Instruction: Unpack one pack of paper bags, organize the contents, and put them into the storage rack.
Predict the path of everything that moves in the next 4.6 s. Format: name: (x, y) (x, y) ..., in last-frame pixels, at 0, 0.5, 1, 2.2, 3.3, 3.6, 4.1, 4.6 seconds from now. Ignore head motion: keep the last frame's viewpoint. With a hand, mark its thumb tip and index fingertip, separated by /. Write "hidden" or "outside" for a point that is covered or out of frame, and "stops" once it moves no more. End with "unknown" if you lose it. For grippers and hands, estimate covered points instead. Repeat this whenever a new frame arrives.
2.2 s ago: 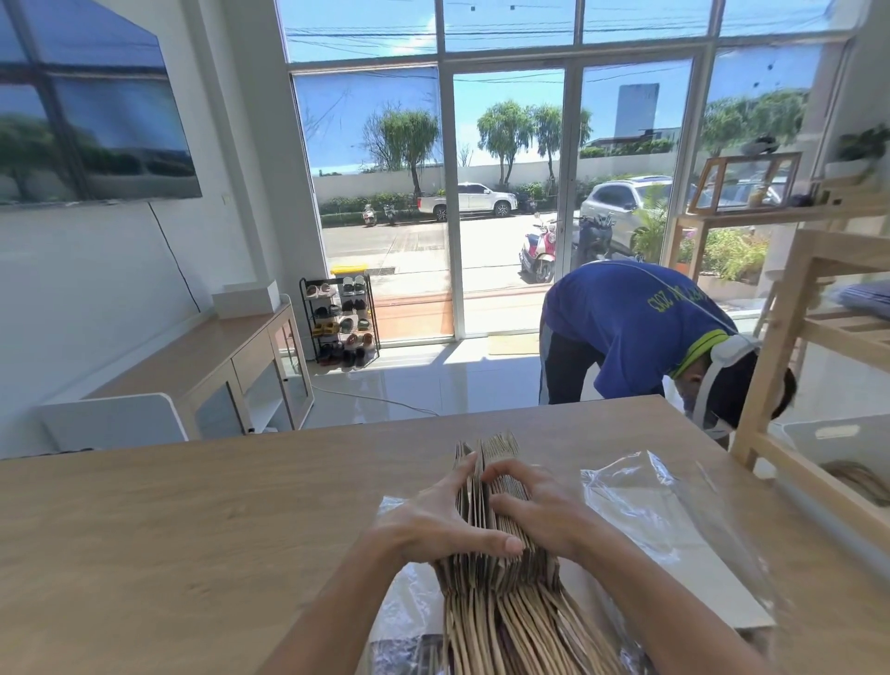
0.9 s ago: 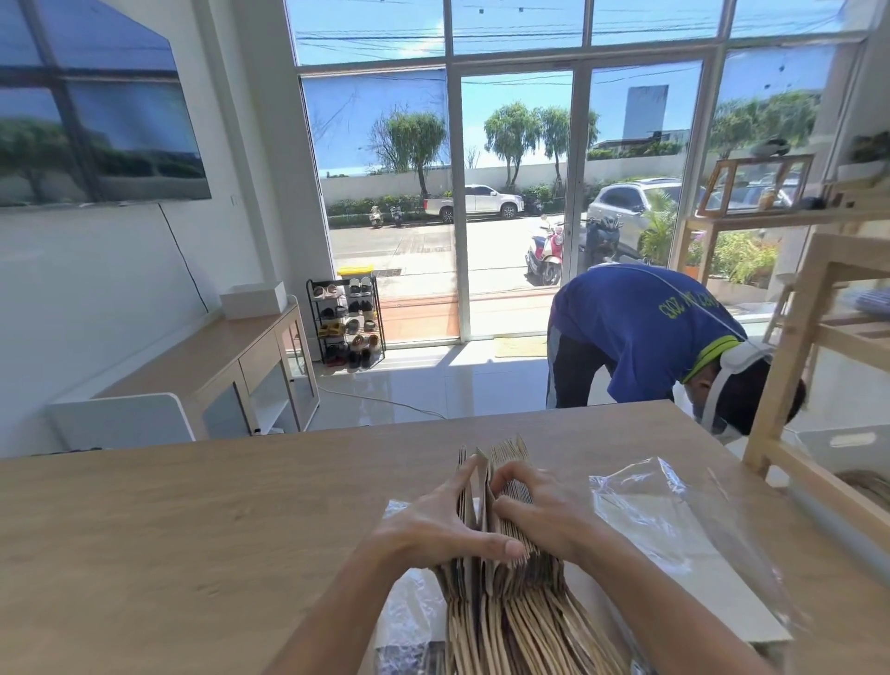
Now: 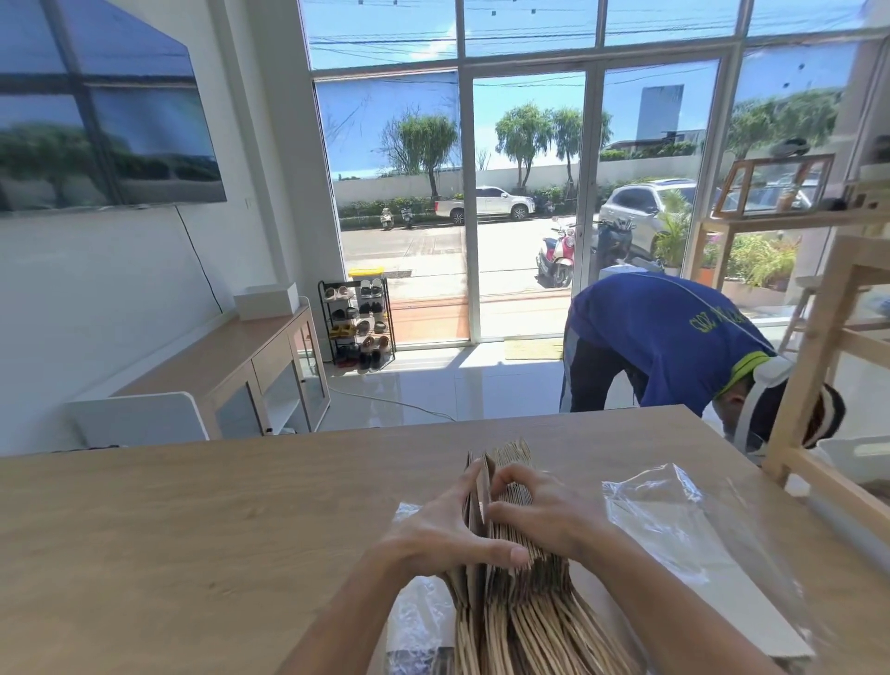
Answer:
stack of small brown paper bags: (506, 551) (511, 550) (509, 550) (516, 535) (514, 528) (488, 491) (453, 492) (470, 508)
left hand: (532, 557)/(482, 455) (531, 552)/(483, 455) (523, 551)/(483, 454) (485, 529)/(514, 435) (464, 521)/(485, 455) (455, 490)/(442, 452) (424, 519)/(425, 512) (457, 528)/(451, 518)
right hand: (482, 508)/(490, 498) (480, 503)/(485, 502) (491, 508)/(484, 496) (548, 509)/(509, 509) (537, 520)/(520, 526) (565, 453)/(513, 468) (503, 508)/(492, 416) (484, 498)/(490, 450)

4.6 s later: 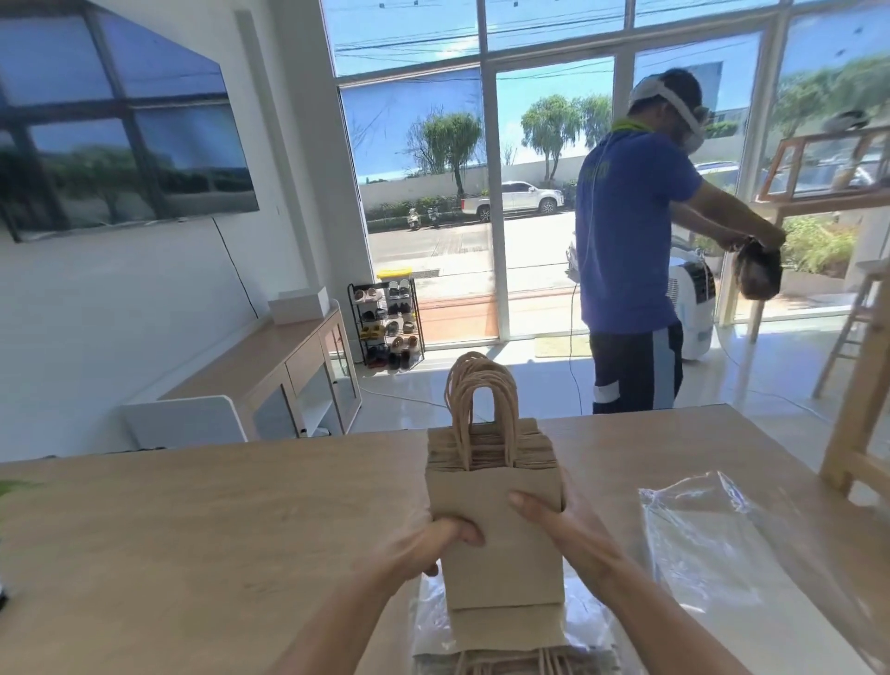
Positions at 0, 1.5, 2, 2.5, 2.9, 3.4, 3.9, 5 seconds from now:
stack of small brown paper bags: (496, 518) (497, 504) (663, 474) outside hidden hidden outside outside
left hand: (484, 538)/(478, 527) (470, 478)/(456, 476) (624, 435)/(610, 438) outside unknown
right hand: (510, 509)/(517, 457) (517, 477)/(518, 464) (702, 443)/(699, 451) outside unknown

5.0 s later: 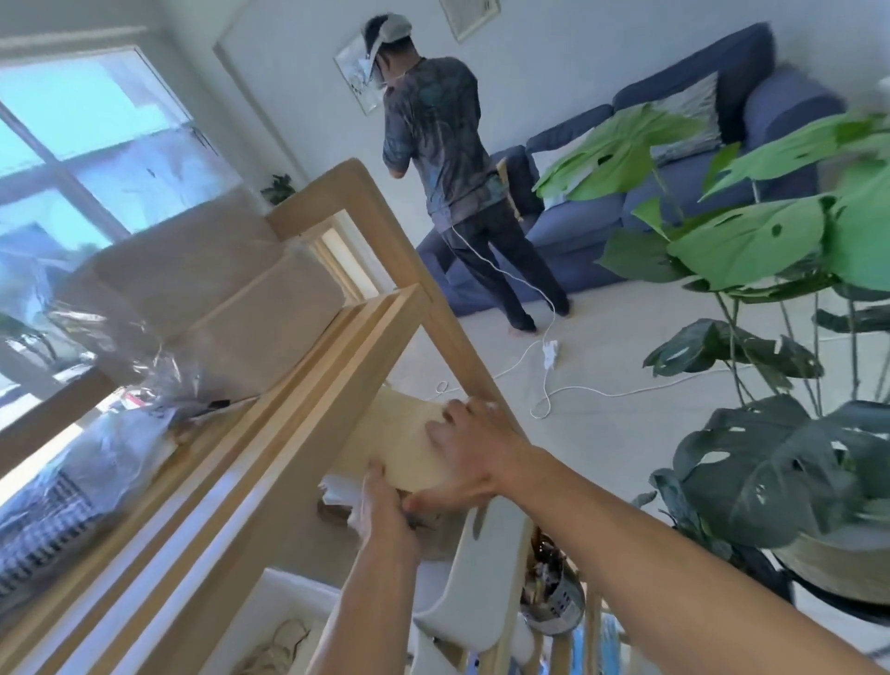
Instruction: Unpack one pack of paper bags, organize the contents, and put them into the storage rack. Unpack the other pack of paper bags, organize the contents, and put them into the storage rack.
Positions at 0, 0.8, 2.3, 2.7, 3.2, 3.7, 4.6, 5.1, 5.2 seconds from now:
stack of small brown paper bags: (396, 445) (411, 463) (318, 660) (318, 660) hidden hidden hidden hidden hidden
left hand: (381, 456)/(390, 474) (424, 495)/(377, 454) unknown
right hand: (405, 501)/(436, 436) (462, 495)/(463, 448) unknown

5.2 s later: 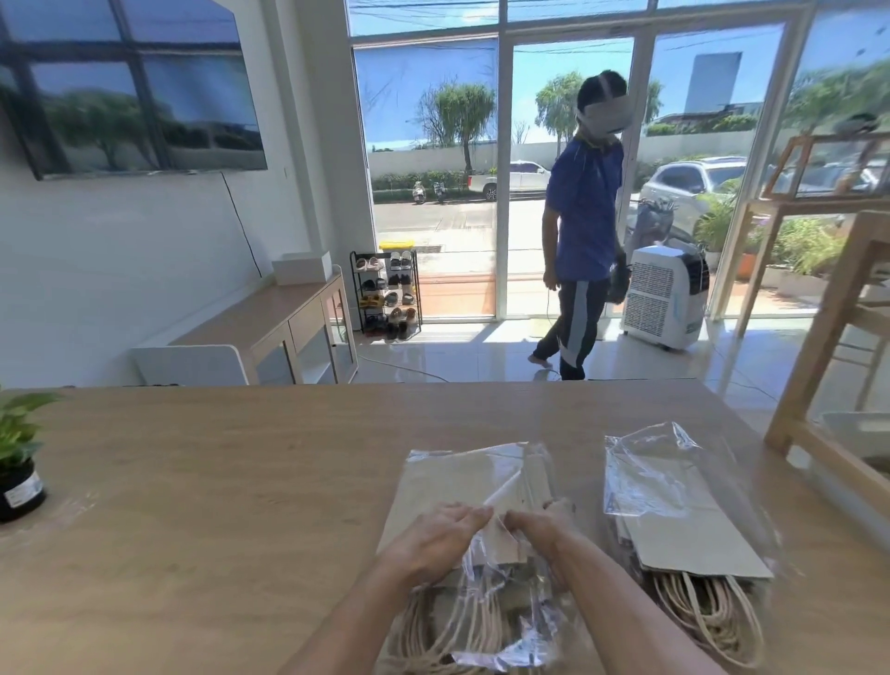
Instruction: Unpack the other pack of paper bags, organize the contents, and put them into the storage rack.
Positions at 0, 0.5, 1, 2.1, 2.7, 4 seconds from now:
stack of large brown paper bags: (470, 507) (475, 521) (474, 526) (487, 519) (519, 511) (525, 461)
clear plastic wrapper: (478, 543) (482, 555) (477, 558) (491, 563) (490, 602) (457, 603)
left hand: (486, 508)/(485, 506) (493, 517)/(480, 506) (449, 495)/(464, 492) (381, 515)/(381, 507) (459, 562)/(440, 514) (502, 596)/(463, 517)
right hand: (489, 528)/(527, 525) (500, 531)/(509, 548) (488, 542)/(514, 537) (547, 519)/(556, 509) (558, 495)/(570, 477) (527, 425)/(536, 397)

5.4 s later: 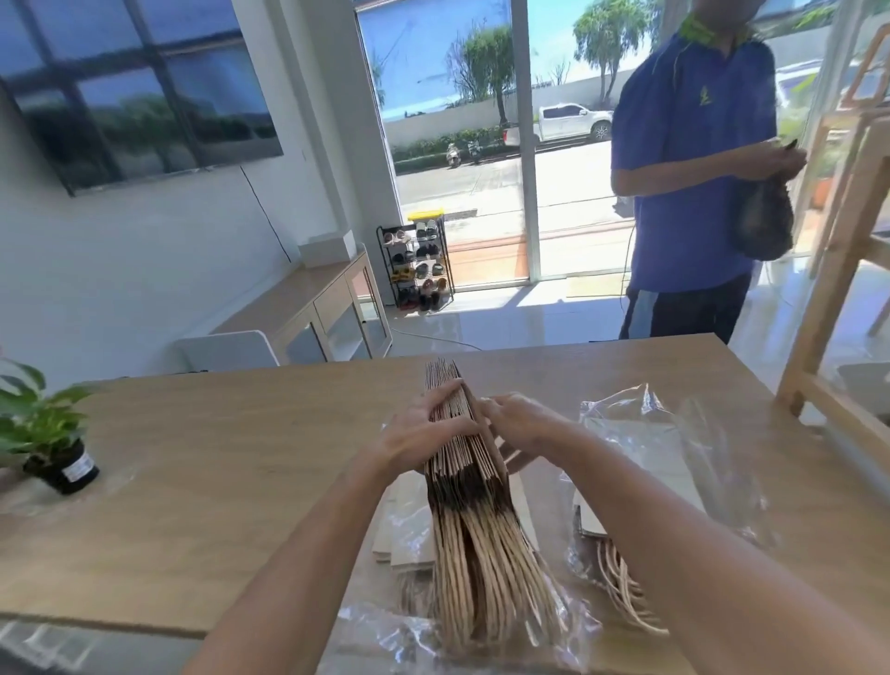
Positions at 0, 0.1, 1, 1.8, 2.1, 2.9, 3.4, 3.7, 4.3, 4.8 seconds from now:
stack of large brown paper bags: (462, 448) (464, 448) (480, 451) (466, 452) (466, 453) (461, 456) stops
left hand: (482, 421)/(466, 375) (483, 422)/(468, 376) (491, 427)/(479, 373) (477, 433)/(460, 379) (478, 436)/(459, 380) (470, 434)/(452, 381) (473, 441)/(454, 382) stops
right hand: (481, 400)/(471, 424) (486, 398)/(473, 414) (479, 398)/(494, 410) (483, 391)/(482, 417) (456, 404)/(487, 416) (474, 395)/(464, 389) (475, 402)/(471, 397) (449, 408)/(469, 419) (468, 399)/(444, 394) (464, 403)/(461, 405)

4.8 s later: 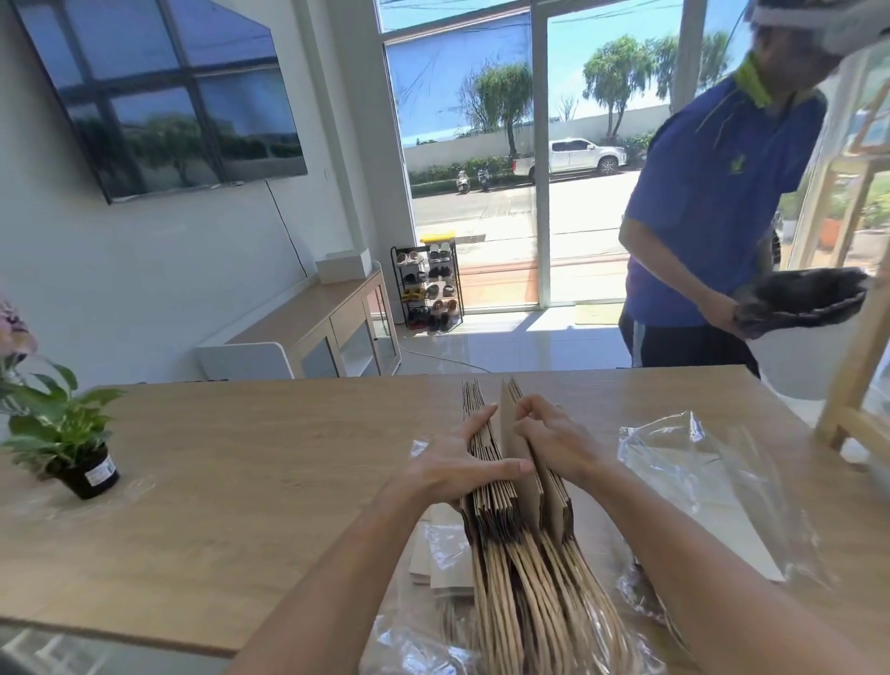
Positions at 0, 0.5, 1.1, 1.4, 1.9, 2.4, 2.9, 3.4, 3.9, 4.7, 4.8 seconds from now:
left hand: (529, 466)/(498, 400) (526, 473)/(493, 400) (523, 474)/(485, 401) (517, 468)/(488, 401) (505, 477)/(496, 400) (504, 475)/(493, 398) (505, 477)/(491, 400) (503, 478)/(488, 400) (511, 473)/(484, 399) (483, 478)/(491, 401) (487, 480)/(491, 401)
right hand: (516, 422)/(512, 424) (488, 437)/(512, 423) (514, 432)/(496, 406) (518, 420)/(487, 415) (492, 436)/(515, 431) (491, 434)/(517, 430) (502, 439)/(517, 430) (515, 423)/(502, 432) (497, 433)/(489, 406) (499, 430)/(491, 417) (505, 428)/(487, 401)

